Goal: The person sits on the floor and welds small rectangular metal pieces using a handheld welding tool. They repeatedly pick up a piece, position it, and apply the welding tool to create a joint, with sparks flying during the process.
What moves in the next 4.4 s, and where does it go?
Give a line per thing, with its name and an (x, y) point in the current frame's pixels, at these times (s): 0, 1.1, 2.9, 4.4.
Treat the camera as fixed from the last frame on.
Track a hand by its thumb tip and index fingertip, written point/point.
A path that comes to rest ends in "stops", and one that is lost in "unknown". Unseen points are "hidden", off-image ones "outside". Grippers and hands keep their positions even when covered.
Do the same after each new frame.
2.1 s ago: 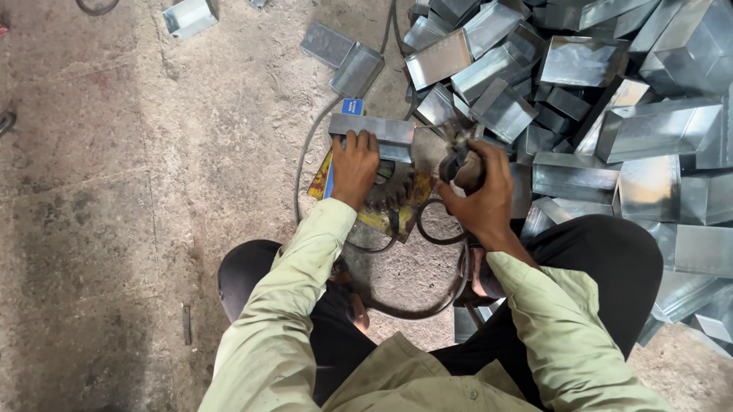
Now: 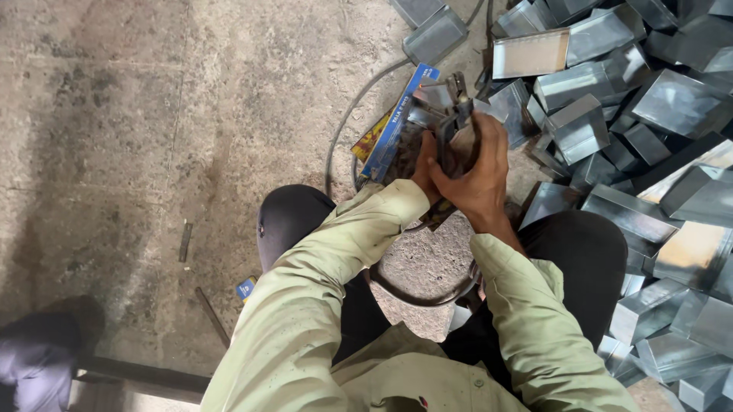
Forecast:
welding electrode holder: (458, 128) (444, 125) (479, 126) outside
left hand: (433, 134)/(465, 128) (421, 139)/(453, 136) (458, 157)/(458, 145) (540, 152)/(539, 149)
right hand: (436, 159)/(479, 110) (421, 158)/(455, 112) (446, 145)/(501, 106) outside

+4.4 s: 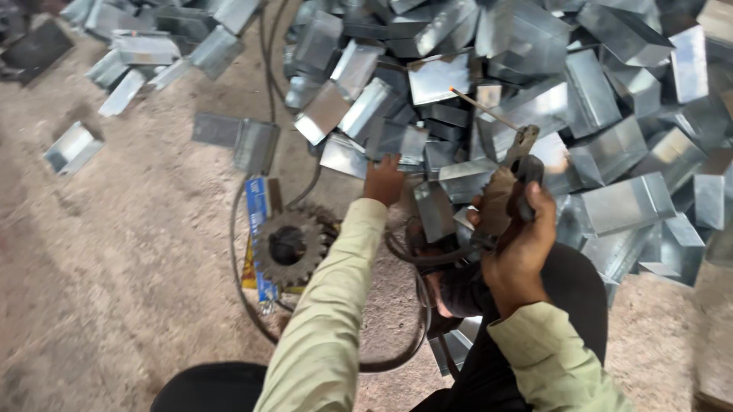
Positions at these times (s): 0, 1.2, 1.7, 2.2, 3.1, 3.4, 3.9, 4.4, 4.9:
welding electrode holder: (507, 189) (383, 235) (345, 246) (345, 247) (344, 244) (341, 247) (342, 243) (322, 243) (255, 291)
folded sheet metal piece: (396, 143) (268, 264) (244, 276) stops
left hand: (394, 177)/(393, 174) (240, 258)/(247, 234) (212, 242)/(203, 225) (195, 238)/(187, 225) (190, 242)/(184, 227) (190, 241)/(183, 227) (191, 236)/(185, 225) (148, 244)/(135, 232) (86, 261)/(56, 258)
right hand: (539, 187)/(513, 177) (365, 248)/(384, 214) (335, 274)/(344, 222) (335, 274)/(345, 225) (337, 273)/(346, 224) (336, 274)/(343, 228) (333, 269)/(350, 238) (308, 269)/(320, 222) (259, 311)/(242, 272)

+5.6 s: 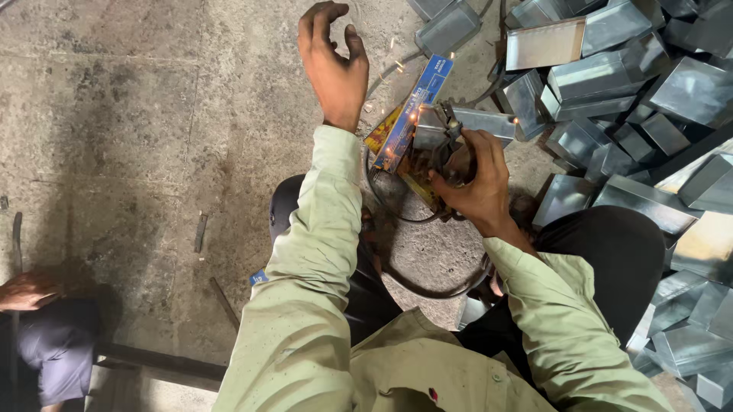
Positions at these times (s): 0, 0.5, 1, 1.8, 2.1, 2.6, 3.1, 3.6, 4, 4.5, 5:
welding electrode holder: (454, 151) (458, 153) (578, 128) (572, 142) (554, 145) (541, 137) (539, 135) (532, 138) (534, 139) (477, 138) (456, 129)
folded sheet metal piece: (467, 127) (467, 127) (460, 135) (444, 132) (455, 96) (456, 97) (454, 97) (453, 99) (454, 101) (476, 108) (463, 102)
left hand: (348, 30)/(343, 9) (351, 27)/(340, 5) (454, 129)/(464, 96) (419, 110)/(427, 106) (444, 106)/(448, 98) (440, 126)/(446, 96) (438, 129)/(445, 95) (432, 129)/(446, 96) (435, 128)/(447, 95) (479, 163)/(475, 142) (431, 140)/(466, 135)
right hand: (435, 173)/(465, 130) (437, 168)/(465, 126) (541, 133)/(607, 113) (532, 155)/(600, 126) (518, 160)/(579, 123) (509, 156)/(559, 115) (508, 152)/(557, 113) (504, 156)/(547, 115) (506, 154)/(553, 114) (454, 158)/(488, 114) (437, 154)/(466, 110)

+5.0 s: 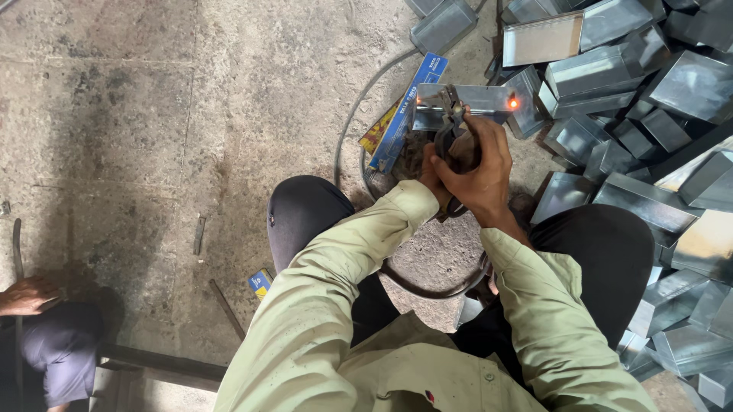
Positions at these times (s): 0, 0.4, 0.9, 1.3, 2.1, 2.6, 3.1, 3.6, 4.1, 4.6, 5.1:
welding electrode holder: (456, 135) (465, 142) (453, 137) (535, 124) (675, 151) outside outside (703, 178) (562, 139) (553, 129) (559, 123)
folded sheet metal piece: (464, 106) (463, 105) (461, 103) (460, 110) outside hidden hidden hidden hidden hidden hidden
folded sheet metal piece: (586, 231) (586, 231) (586, 231) (586, 231) (586, 231) (586, 231) (557, 176) (521, 105) (460, 100) (458, 97) (459, 93)
left hand: (431, 143)/(466, 139) (433, 149)/(462, 147) (457, 164)/(468, 159) (460, 127)/(458, 114) outside (565, 142)/(579, 109) (613, 244)/(639, 228) (483, 108)/(505, 71) (413, 119)/(430, 75) (446, 143)/(458, 113) (448, 143)/(453, 125)
right hand: (436, 159)/(466, 117) (441, 156)/(471, 110) (437, 154)/(468, 116) (509, 134)/(558, 108) (658, 154)/(708, 144) outside outside outside/(709, 149) (530, 149)/(588, 120) (524, 146)/(571, 110) (527, 141)/(577, 103)

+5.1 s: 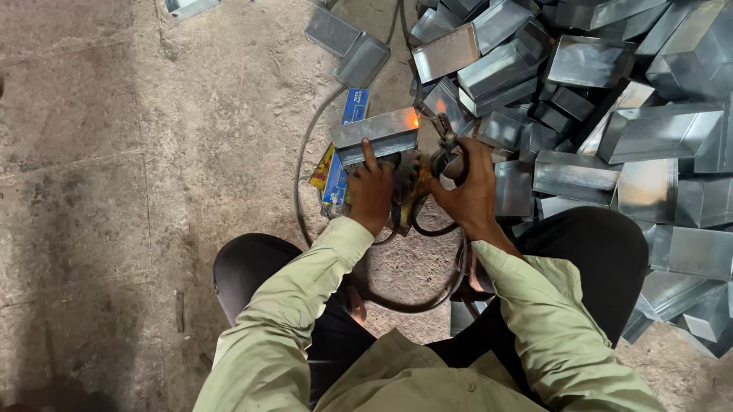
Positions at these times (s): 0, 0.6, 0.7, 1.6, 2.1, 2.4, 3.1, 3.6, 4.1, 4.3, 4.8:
welding electrode holder: (450, 156) (442, 158) (442, 158) (452, 147) (386, 175) (373, 174) (373, 160) (449, 131) (467, 138) (468, 145) (431, 145)
folded sheet metal piece: (376, 135) (371, 136) (370, 136) (370, 140) (381, 140) (379, 137) (373, 135) (364, 138) (359, 155) (368, 140) (362, 125)
left hand: (377, 183)/(376, 167) (376, 185)/(374, 168) (374, 185)/(374, 171) (385, 177)/(380, 165) (402, 192)/(398, 180) (396, 198)/(392, 188) (393, 193)/(390, 182) (372, 131)/(369, 126) (371, 180)/(375, 173) (353, 150)/(368, 133) (350, 123)/(355, 103)
right hand: (430, 176)/(457, 136) (426, 179)/(449, 140) (426, 177)/(446, 141) (429, 165)/(466, 126) (379, 200)/(384, 153) (369, 196)/(369, 148) (366, 179)/(373, 136) (426, 148)/(463, 106) (445, 157)/(484, 116) (444, 164)/(481, 125) (409, 166)/(439, 127)

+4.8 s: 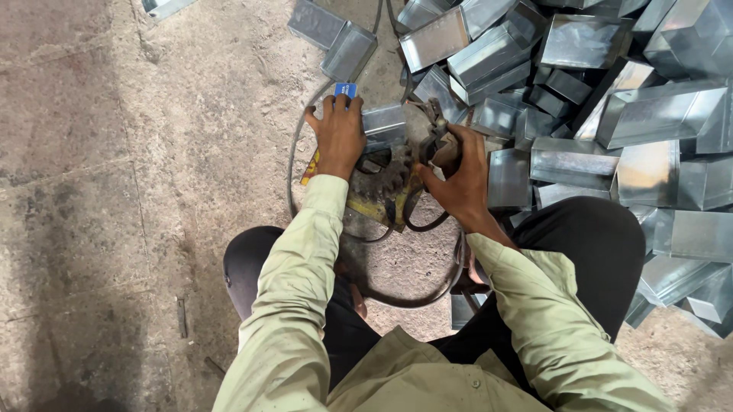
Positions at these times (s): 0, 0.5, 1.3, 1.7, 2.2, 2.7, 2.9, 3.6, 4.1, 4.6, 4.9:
welding electrode holder: (441, 143) (432, 145) (438, 137) (387, 150) (358, 153) (358, 152) (359, 150) (361, 158) (431, 105) (541, 121) (680, 155)
folded sheet metal piece: (369, 126) (359, 132) (359, 132) (359, 132) (359, 132) (359, 132) (359, 132) (359, 132) (359, 132) (381, 144) outside
left hand: (354, 123)/(359, 102) (323, 87)/(318, 70) (280, 79)/(275, 66) (242, 77)/(236, 63) (233, 79)/(228, 68) (237, 78)/(232, 67) (239, 77)/(233, 68) (247, 82)/(242, 71) (316, 108)/(299, 77) (367, 165)/(371, 134) outside
right hand: (419, 166)/(449, 125) (415, 165)/(441, 125) (415, 154)/(448, 116) (370, 171)/(392, 134) (347, 177)/(362, 136) (347, 175)/(361, 136) (348, 176)/(363, 135) (350, 180)/(365, 141) (409, 128)/(443, 97) (513, 125)/(561, 101) (732, 156)/(693, 122)

